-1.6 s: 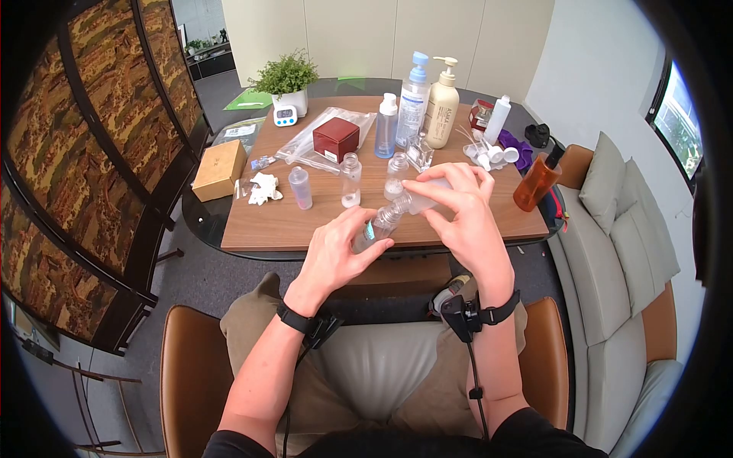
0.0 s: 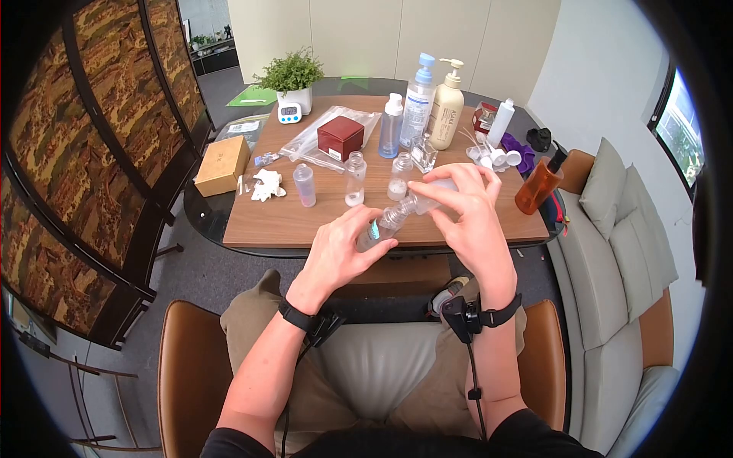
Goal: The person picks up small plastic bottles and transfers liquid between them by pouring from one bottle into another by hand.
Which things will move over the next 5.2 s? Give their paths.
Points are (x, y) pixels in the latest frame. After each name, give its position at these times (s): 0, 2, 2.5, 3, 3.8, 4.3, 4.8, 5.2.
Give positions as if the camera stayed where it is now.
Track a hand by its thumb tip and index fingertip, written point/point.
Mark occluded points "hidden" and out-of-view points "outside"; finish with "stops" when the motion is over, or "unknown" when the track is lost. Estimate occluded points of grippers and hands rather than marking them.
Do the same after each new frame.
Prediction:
clear bottle with teal label: (380, 227) (381, 228) (382, 228) (382, 228) (384, 226) (385, 225) (490, 203) (501, 189)
small bottle of white liquid: (431, 196) (430, 195) (430, 195) (431, 194) (441, 200) (491, 183) (557, 198) (564, 202)
left hand: (394, 244)/(379, 214) (397, 245)/(379, 214) (396, 244)/(379, 216) (397, 246)/(380, 217) (395, 245)/(381, 216) (395, 234)/(390, 209) (499, 212)/(485, 198) (510, 199)/(494, 183)
right hand: (434, 210)/(414, 187) (433, 206)/(416, 187) (435, 210)/(415, 188) (435, 209)/(413, 187) (436, 208)/(433, 178) (493, 174)/(489, 158) (555, 186)/(561, 180) (564, 191)/(569, 183)

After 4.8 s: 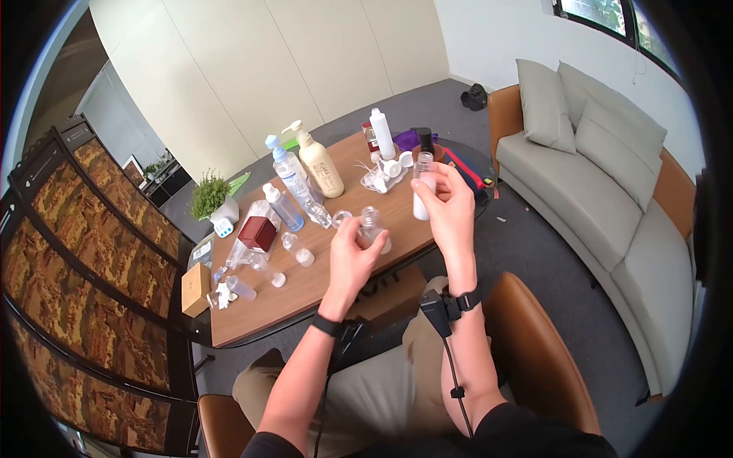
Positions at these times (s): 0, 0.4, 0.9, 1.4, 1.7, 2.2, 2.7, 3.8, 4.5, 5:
clear bottle with teal label: (373, 230) (388, 205) (386, 206) (386, 206) (386, 206) (386, 206) (396, 205) (380, 197) (301, 257) (296, 262)
small bottle of white liquid: (424, 190) (434, 188) (399, 199) (342, 235) (326, 261) stops
small clear plastic bottle: (268, 270) (268, 270) (268, 270) (268, 270) (268, 270) (268, 270) (268, 270) (267, 269) (275, 287) (278, 291)
left hand: (384, 234)/(368, 227) (401, 209)/(382, 203) (292, 246)/(286, 245) (224, 282)/(220, 279) (207, 286)/(205, 283) (237, 282)/(221, 280) (248, 289)/(236, 282) (264, 271)/(242, 261) (282, 293)/(262, 272) (284, 297)/(265, 273)
right hand: (413, 181)/(425, 167) (426, 179)/(436, 163) (396, 185)/(402, 170) (340, 223)/(347, 199) (322, 265)/(326, 240) (329, 238)/(338, 216) (384, 212)/(407, 182) (372, 194)/(382, 178) (298, 274)/(281, 248) (300, 276)/(277, 257)

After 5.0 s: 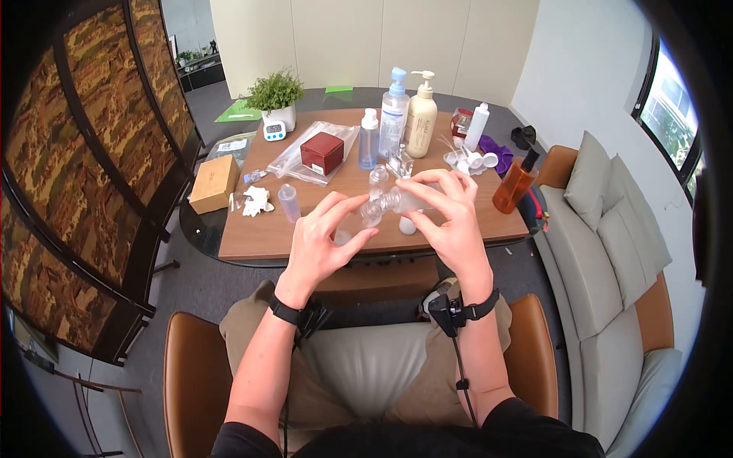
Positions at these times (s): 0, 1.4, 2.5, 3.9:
clear bottle with teal label: (412, 200) (416, 198) (416, 199) (351, 175)
right hand: (411, 216)/(401, 185) (417, 212)/(401, 188) (419, 211)/(400, 193) (394, 186)/(355, 175)

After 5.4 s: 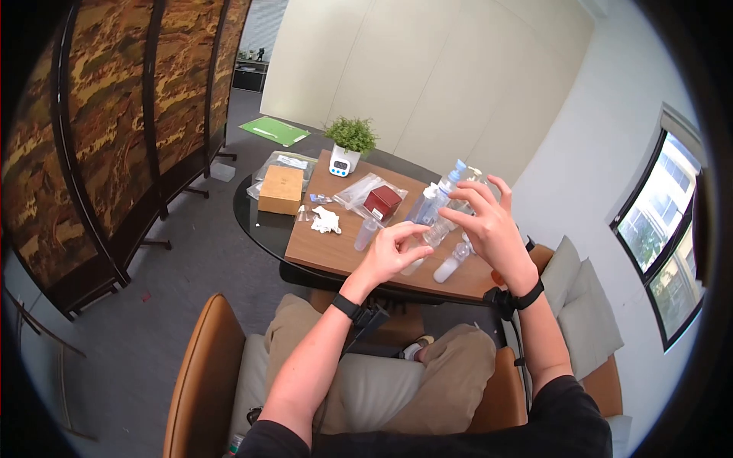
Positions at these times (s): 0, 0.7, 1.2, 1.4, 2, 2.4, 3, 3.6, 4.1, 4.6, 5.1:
clear bottle with teal label: (456, 210) (492, 232) (491, 262) (485, 264) stops
small bottle of white liquid: (451, 263) (451, 263) (451, 263) (451, 263) (451, 263) (451, 263) (451, 263) (451, 263) (448, 259) (406, 250) (410, 251)
small clear plastic bottle: (423, 248) (415, 251) (411, 251) (406, 251) (402, 251) (401, 249) (403, 247) (503, 238) (487, 247) (458, 241) (441, 245)
left hand: (430, 253)/(429, 232) (419, 254)/(418, 235) (417, 253)/(411, 238) (411, 251)/(403, 237) (410, 251)/(396, 238) (406, 256)/(393, 237) (409, 260)/(391, 247) (440, 274)/(438, 251) (453, 265)/(443, 251) (414, 256)/(403, 241) (417, 256)/(406, 242)
right hand: (465, 223)/(445, 212) (477, 242)/(484, 220) (485, 256)/(493, 252) (480, 258)/(487, 255) (483, 262)/(503, 253) (478, 282)/(480, 277) (395, 248)/(407, 240) (494, 237)/(502, 230) (480, 247)/(486, 238) (449, 245)/(458, 228) (431, 251)/(438, 233)

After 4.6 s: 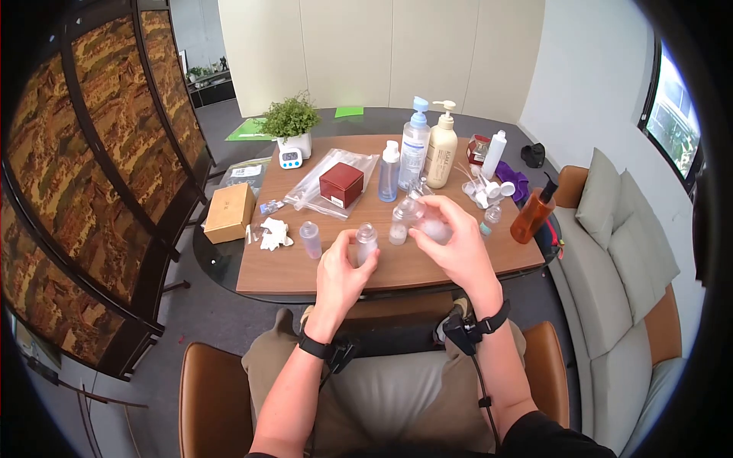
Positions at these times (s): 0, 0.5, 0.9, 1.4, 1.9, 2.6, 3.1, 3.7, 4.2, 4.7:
small bottle of white liquid: (365, 246) (369, 248) (375, 249) (380, 249) (381, 249) (380, 250) (381, 249) (381, 249) (381, 249) hidden
small clear plastic bottle: (425, 221) (405, 231) (411, 233) (413, 230) (413, 226) stops
left hand: (377, 251)/(360, 235) (379, 252)/(362, 236) (385, 257)/(370, 241) (388, 260)/(374, 245) stops
right hand: (412, 232)/(422, 202) (393, 243)/(396, 216) (405, 243)/(401, 216) (409, 240)/(401, 213) stops

